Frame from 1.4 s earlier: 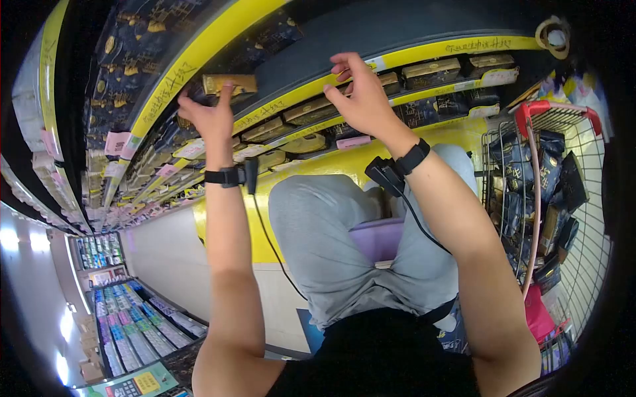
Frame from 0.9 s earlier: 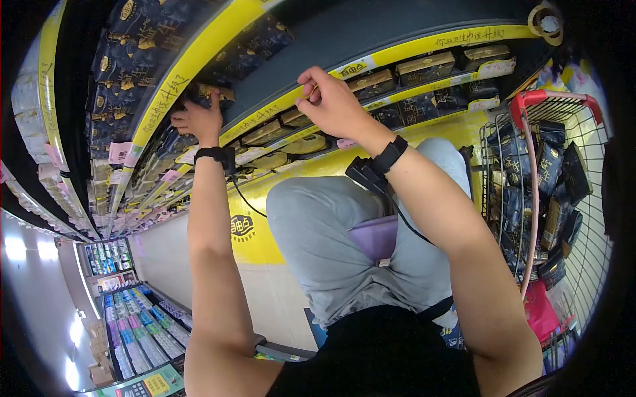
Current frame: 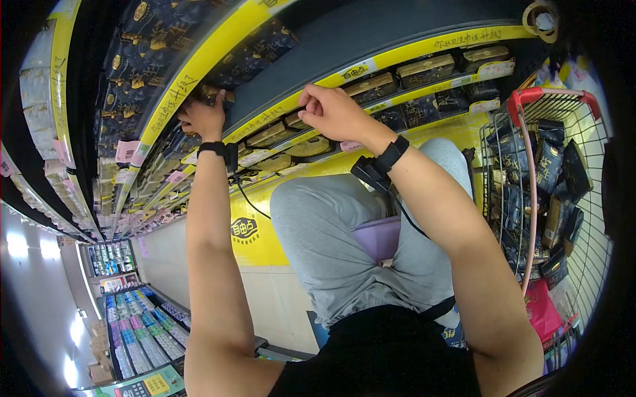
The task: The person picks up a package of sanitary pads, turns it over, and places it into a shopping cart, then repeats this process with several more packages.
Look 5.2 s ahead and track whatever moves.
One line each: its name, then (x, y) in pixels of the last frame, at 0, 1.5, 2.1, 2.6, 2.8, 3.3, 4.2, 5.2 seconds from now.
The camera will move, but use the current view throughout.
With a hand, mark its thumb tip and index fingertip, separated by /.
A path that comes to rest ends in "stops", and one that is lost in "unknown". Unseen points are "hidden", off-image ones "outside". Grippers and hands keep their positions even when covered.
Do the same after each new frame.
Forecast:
navy and gold sanitary pad package: hidden hidden (509, 221) (551, 201) (562, 188) (215, 144) (277, 114) (281, 98)
left hand: (222, 93)/(187, 96) (300, 84)/(324, 94) (304, 72)/(316, 80) (286, 82)/(297, 89) (298, 84)/(310, 93) (229, 130)/(254, 106) (280, 97)/(300, 89) (290, 96)/(282, 88)
right hand: (304, 115)/(307, 106) (487, 15)/(503, 37) (514, 196)/(514, 196) (574, 200)/(561, 166) unknown

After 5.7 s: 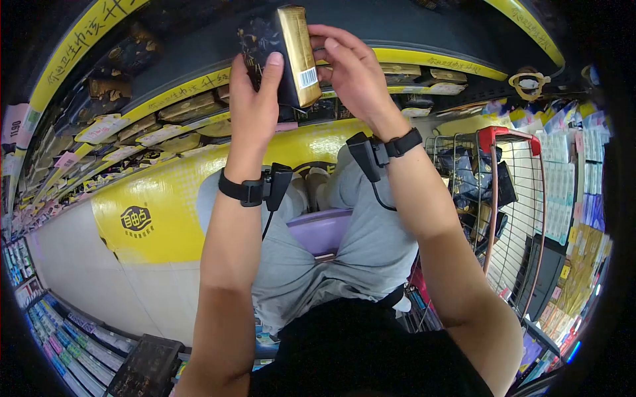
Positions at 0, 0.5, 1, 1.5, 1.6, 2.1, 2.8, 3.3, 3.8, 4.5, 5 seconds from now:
navy and gold sanitary pad package: (279, 57) (253, 42) (148, 55) (124, 74) stops
navy and gold sanitary pad package: hidden hidden hidden hidden hidden hidden hidden hidden hidden (493, 185) (498, 134)
left hand: (280, 55)/(271, 49) (286, 53)/(221, 30) (187, 37)/(128, 68) (159, 68)/(126, 103) (158, 69)/(130, 101) (168, 65)/(138, 95) (234, 55)/(212, 56) (358, 41)/(363, 51) (367, 48)/(369, 62) (386, 73)/(381, 80) (414, 125)/(413, 93)
right hand: (322, 45)/(308, 31) (295, 64)/(289, 47) (302, 81)/(298, 68) (296, 99)/(291, 85) (293, 102)/(289, 88) (290, 111)/(286, 100) (291, 96)/(287, 82) (461, 23)/(441, 26) (536, 133)/(525, 133) (491, 179)/(489, 167) (532, 127)/(496, 111)

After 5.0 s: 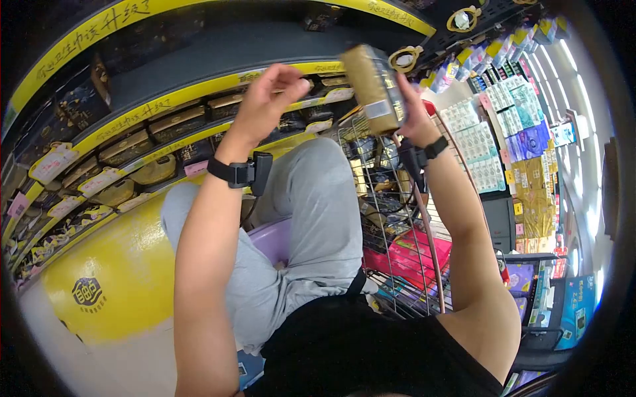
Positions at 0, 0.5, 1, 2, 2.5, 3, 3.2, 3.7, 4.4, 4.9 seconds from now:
navy and gold sanitary pad package: (376, 89) (202, 94) (230, 89) (252, 82) (250, 85) (249, 84) (251, 80) (243, 79) (223, 54) (146, 60)
left hand: (304, 88)/(301, 74) (171, 84)/(188, 69) (217, 78)/(199, 69) (253, 79)/(233, 71) (251, 81)/(233, 75) (248, 77)/(233, 70) (236, 72)/(224, 65) (228, 67)/(233, 79) (222, 67)/(193, 60) (218, 82)/(214, 85)
right hand: (399, 73)/(369, 76) (218, 92)/(190, 109) (250, 78)/(217, 87) (267, 67)/(239, 71) (265, 68)/(237, 75) (265, 69)/(243, 74) (261, 71)/(248, 73) (257, 74)/(252, 61) (231, 61)/(247, 30) (160, 55)/(166, 24)

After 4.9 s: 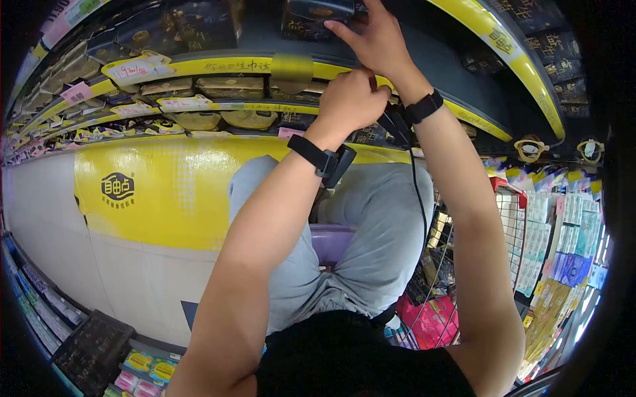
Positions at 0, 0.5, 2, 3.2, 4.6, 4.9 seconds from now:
navy and gold sanitary pad package: (318, 17) (295, 12) outside stops
navy and gold sanitary pad package: hidden hidden hidden (502, 238) (390, 75) (390, 85)
left hand: (381, 85)/(371, 81) (365, 56)/(358, 59) (373, 53)/(366, 61) (441, 120)/(429, 115) (385, 58)/(376, 37) (406, 81)/(377, 46)
right hand: (334, 20)/outside (313, 6)/outside (466, 104)/(462, 102) (509, 240)/(506, 240) (418, 70)/(390, 65) (401, 87)/(373, 82)

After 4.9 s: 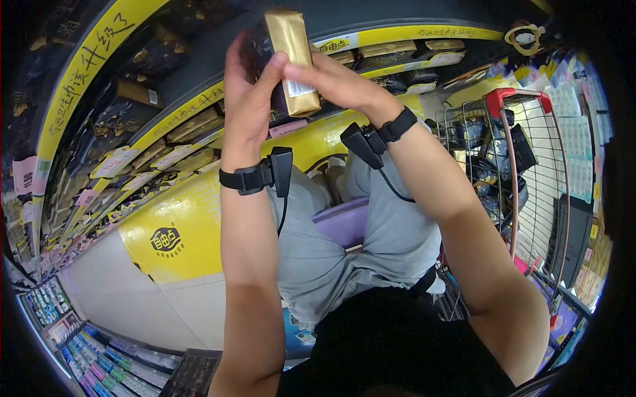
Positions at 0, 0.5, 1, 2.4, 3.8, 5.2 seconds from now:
navy and gold sanitary pad package: (286, 62) (268, 58) (277, 76) (167, 82) (156, 83) (156, 83)
left hand: (281, 54)/(253, 34) (230, 60)/(202, 45) (258, 74)/(246, 49) (324, 129)/(313, 103) (323, 125)/(312, 97) (394, 129)/(403, 86)
right hand: (284, 62)/(275, 67) (288, 44)/(287, 31) (293, 50)/(275, 39) (177, 66)/(176, 29) (471, 35)/(466, 41) (507, 105)/(456, 84)

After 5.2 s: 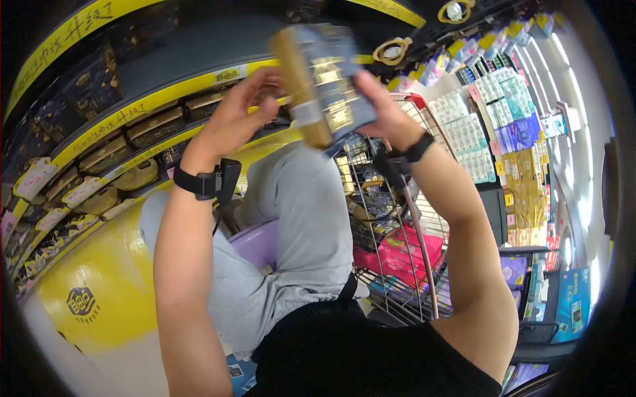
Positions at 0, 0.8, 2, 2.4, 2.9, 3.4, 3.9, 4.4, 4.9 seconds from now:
navy and gold sanitary pad package: (324, 84) (144, 96) (202, 69) (208, 76) (211, 66) (185, 37) (146, 47) (137, 50) (139, 48)
left hand: (276, 102)/(282, 82) (124, 88)/(124, 81) (195, 81)/(179, 61) (206, 93)/(194, 68) (180, 81)/(177, 70) (216, 123)/(218, 110) (209, 129)/(209, 112) (203, 127)/(205, 112) (200, 130)/(201, 116)
right hand: (356, 71)/(321, 75) (171, 86)/(170, 90) (224, 65)/(220, 57) (224, 70)/(213, 65) (225, 61)/(228, 49) (196, 42)/(212, 7) (163, 40)/(165, 7) (153, 41)/(156, 11) (172, 47)/(174, 26)

